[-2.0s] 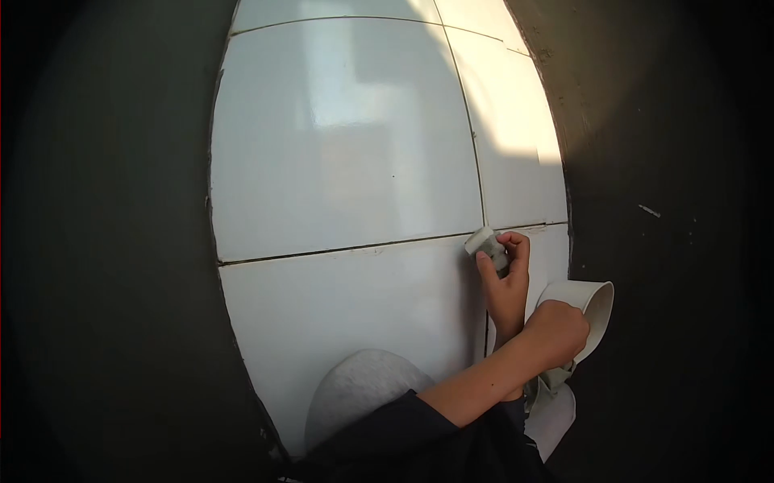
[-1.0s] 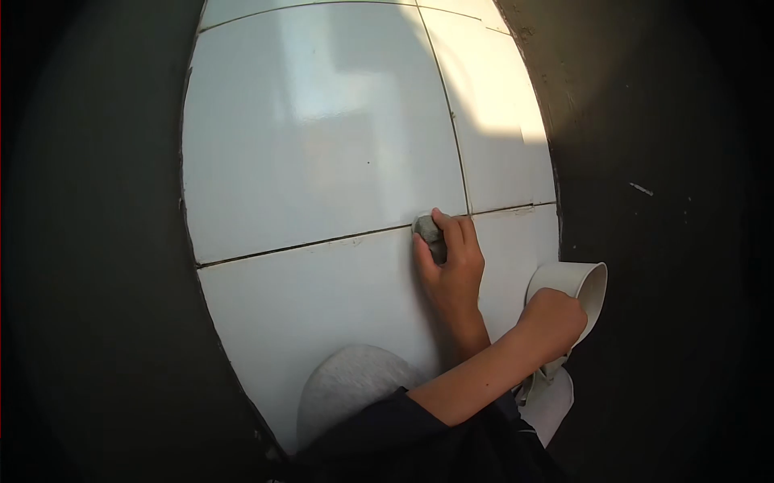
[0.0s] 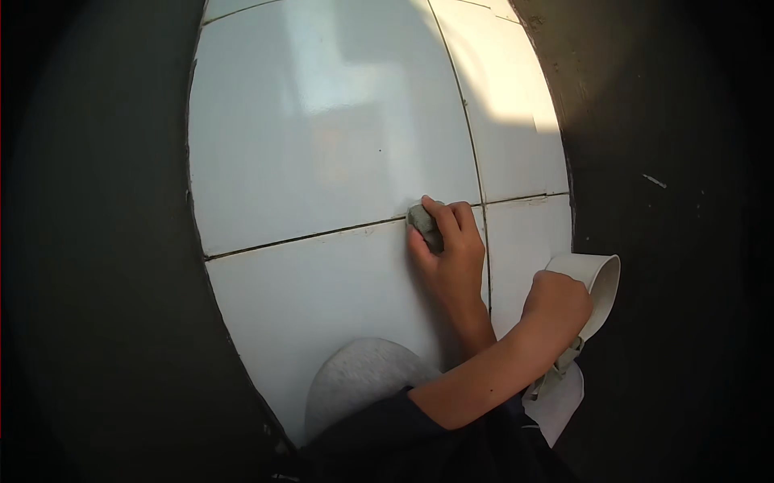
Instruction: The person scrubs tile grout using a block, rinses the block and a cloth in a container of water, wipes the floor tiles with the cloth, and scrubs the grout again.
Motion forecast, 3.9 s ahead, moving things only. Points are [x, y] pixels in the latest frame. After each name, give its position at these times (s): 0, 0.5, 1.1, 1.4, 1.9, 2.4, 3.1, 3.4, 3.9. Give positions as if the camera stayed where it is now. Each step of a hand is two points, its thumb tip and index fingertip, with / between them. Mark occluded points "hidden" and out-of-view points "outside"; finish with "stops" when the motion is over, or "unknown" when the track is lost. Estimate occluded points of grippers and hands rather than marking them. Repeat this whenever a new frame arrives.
cloth-wrapped scrubbing block: [424, 223] [468, 217] [399, 227] [469, 215] [479, 213] [479, 212] [356, 236] [365, 232] [356, 233]
left hand: [554, 320]/[557, 317] [526, 319]/[530, 320] [523, 342]/[532, 342] [523, 342]/[530, 341] [524, 340]/[529, 342] [521, 342]/[526, 344] [527, 341]/[532, 341] stops
right hand: [424, 228]/[435, 200] [454, 220]/[468, 196] [390, 236]/[401, 206] [443, 220]/[458, 195] [458, 217]/[471, 193] [460, 219]/[473, 192] [360, 245]/[364, 211] [361, 238]/[369, 207] [349, 239]/[357, 210]

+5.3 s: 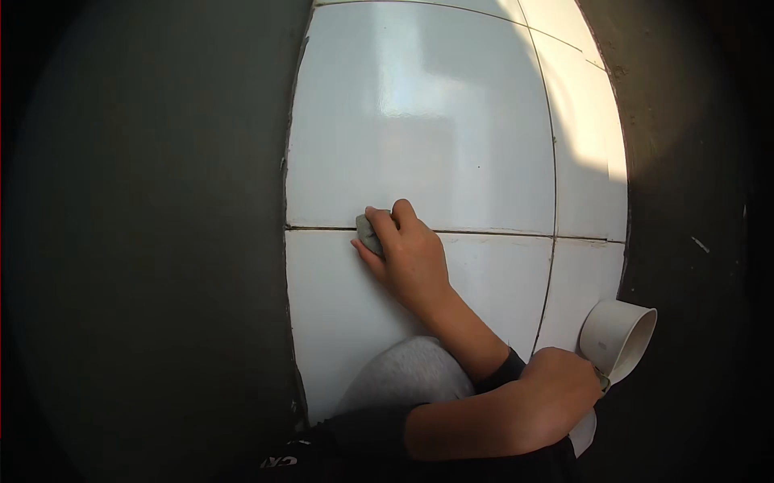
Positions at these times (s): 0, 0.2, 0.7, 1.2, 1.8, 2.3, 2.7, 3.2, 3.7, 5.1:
cloth-wrapped scrubbing block: [369, 233] [434, 233] [407, 240] [349, 233] [457, 240] [543, 240] [581, 324] [517, 343] [523, 345] [528, 374]
grey-green cleaning cloth: [602, 382] [602, 382] [602, 382] [602, 382] [602, 382] [602, 382] [602, 382] [602, 382] [602, 382] [636, 397]
left hand: [557, 409]/[555, 405] [554, 406]/[552, 404] [553, 410]/[550, 407] [553, 408]/[548, 408] [555, 408]/[551, 406] [574, 400]/[551, 395] [572, 396]/[557, 393] [555, 382]/[532, 394] [535, 366]/[527, 363] [540, 378]/[539, 369]
right hand: [369, 241]/[380, 214] [425, 240]/[437, 213] [403, 246]/[417, 221] [348, 245]/[362, 220] [446, 242]/[464, 219] [536, 246]/[551, 229] [607, 330]/[597, 315] [542, 348]/[533, 349] [536, 363]/[532, 350] [643, 415]/[648, 409]

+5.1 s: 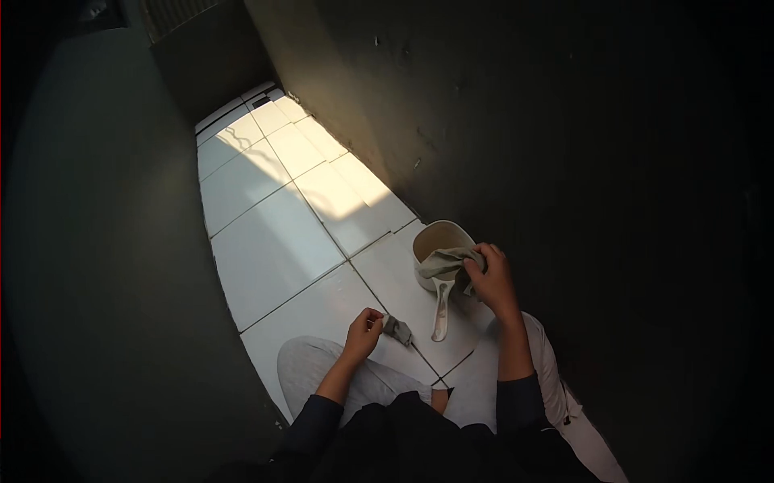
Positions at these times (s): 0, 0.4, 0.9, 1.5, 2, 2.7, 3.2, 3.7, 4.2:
cloth-wrapped scrubbing block: [398, 330] [383, 323] stops
grey-green cleaning cloth: [451, 264] [435, 257] [432, 265] [425, 284] hidden hidden hidden hidden hidden
white plastic water dipper: [441, 251] [441, 251] [444, 258] [431, 278] stops
left hand: [380, 320]/[380, 317] [426, 286]/[426, 275] [431, 296]/[432, 286] [426, 315]/[431, 306] [422, 283]/[421, 282] [423, 278]/[421, 274] [426, 278]/[423, 266] [430, 287]/[423, 265] [424, 282]/[422, 278]
right hand: [463, 263]/[469, 256] [442, 250]/[442, 233] [438, 273]/[434, 260] [434, 287]/[427, 268] [429, 281]/[428, 274] [429, 279]/[426, 277] [428, 281]/[429, 270] stops

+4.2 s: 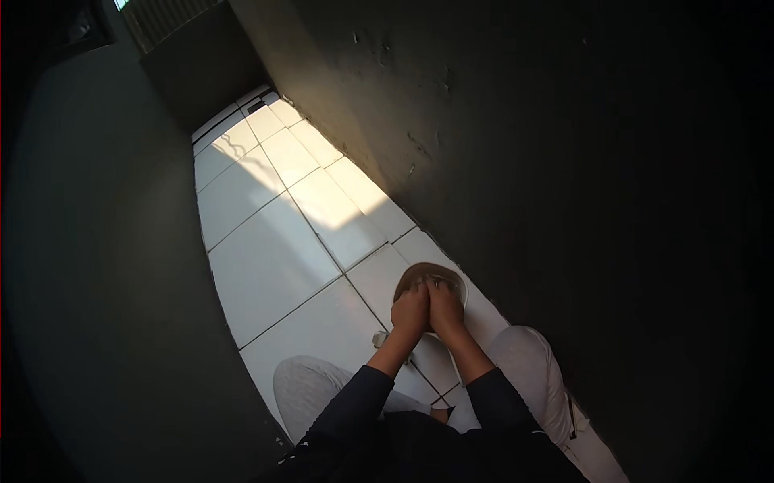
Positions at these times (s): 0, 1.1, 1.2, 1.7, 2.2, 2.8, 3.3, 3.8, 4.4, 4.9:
grey-green cleaning cloth: hidden hidden hidden hidden [412, 303] [362, 322] [341, 326] [338, 316] [234, 339] [239, 350]
left hand: [423, 299]/[421, 294] [425, 307]/[427, 277] [426, 306]/[428, 276] [412, 316]/[411, 289] [373, 328]/[364, 304] [350, 322]/[347, 313] [333, 315]/[326, 307] [321, 318]/[322, 305] [211, 334]/[212, 324] [221, 313]/[214, 301]
right hand: [430, 298]/[430, 287] [423, 304]/[427, 305] [421, 305]/[427, 304] [412, 293]/[419, 300] [406, 309]/[411, 293] [356, 329]/[355, 318] [351, 313]/[342, 304] [351, 303]/[346, 297] [240, 335]/[240, 332] [248, 357]/[236, 344]

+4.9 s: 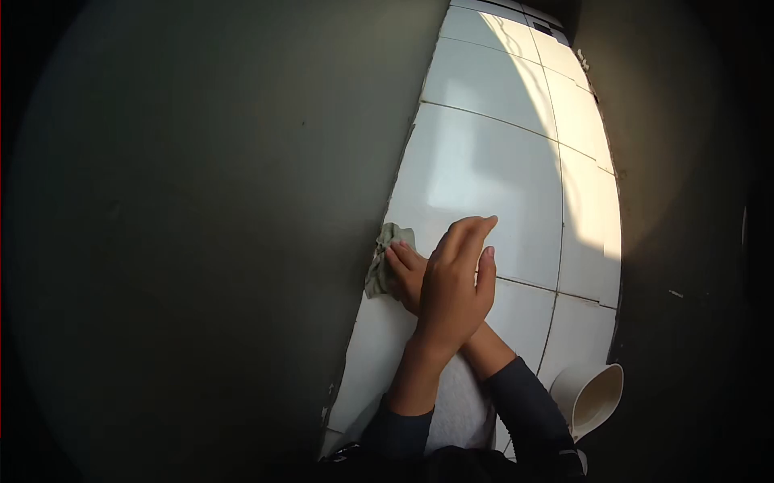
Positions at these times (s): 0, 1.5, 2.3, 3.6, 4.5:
grey-green cleaning cloth: [388, 260] [432, 264] [471, 275] [544, 412] [553, 416]
left hand: [486, 253]/[489, 223] [415, 330]/[440, 315] [460, 363]/[476, 359] [575, 398]/[583, 393] [564, 398]/[575, 397]
right hand: [393, 278]/[390, 248] [418, 287]/[428, 251] [447, 288]/[476, 264] [537, 420]/[558, 396] [551, 415]/[566, 400]

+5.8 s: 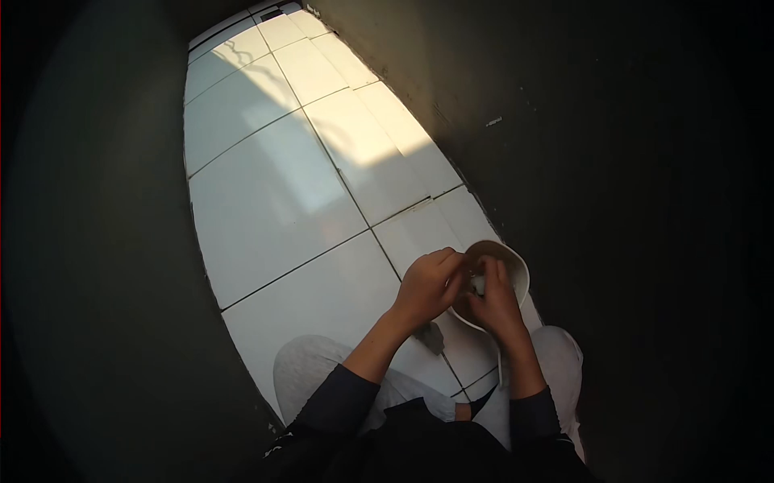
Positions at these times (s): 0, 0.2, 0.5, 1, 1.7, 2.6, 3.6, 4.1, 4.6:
grey-green cleaning cloth: [476, 284] [477, 284] [473, 287] [477, 278] [479, 275] [488, 266] [335, 169] [361, 206] [381, 254]
left hand: [458, 271]/[466, 262] [459, 270]/[465, 261] [460, 269]/[465, 260] [458, 269]/[465, 260] [460, 263]/[466, 257] [398, 240]/[398, 233] [353, 231]/[349, 228] [360, 239]/[355, 235] [356, 228]/[352, 227]
right hand: [472, 294]/[477, 266] [476, 296]/[477, 269] [464, 296]/[469, 275] [466, 288]/[474, 269] [474, 265]/[469, 273] [485, 248]/[486, 256] [346, 176]/[331, 172] [363, 219]/[360, 215] [386, 246]/[382, 246]

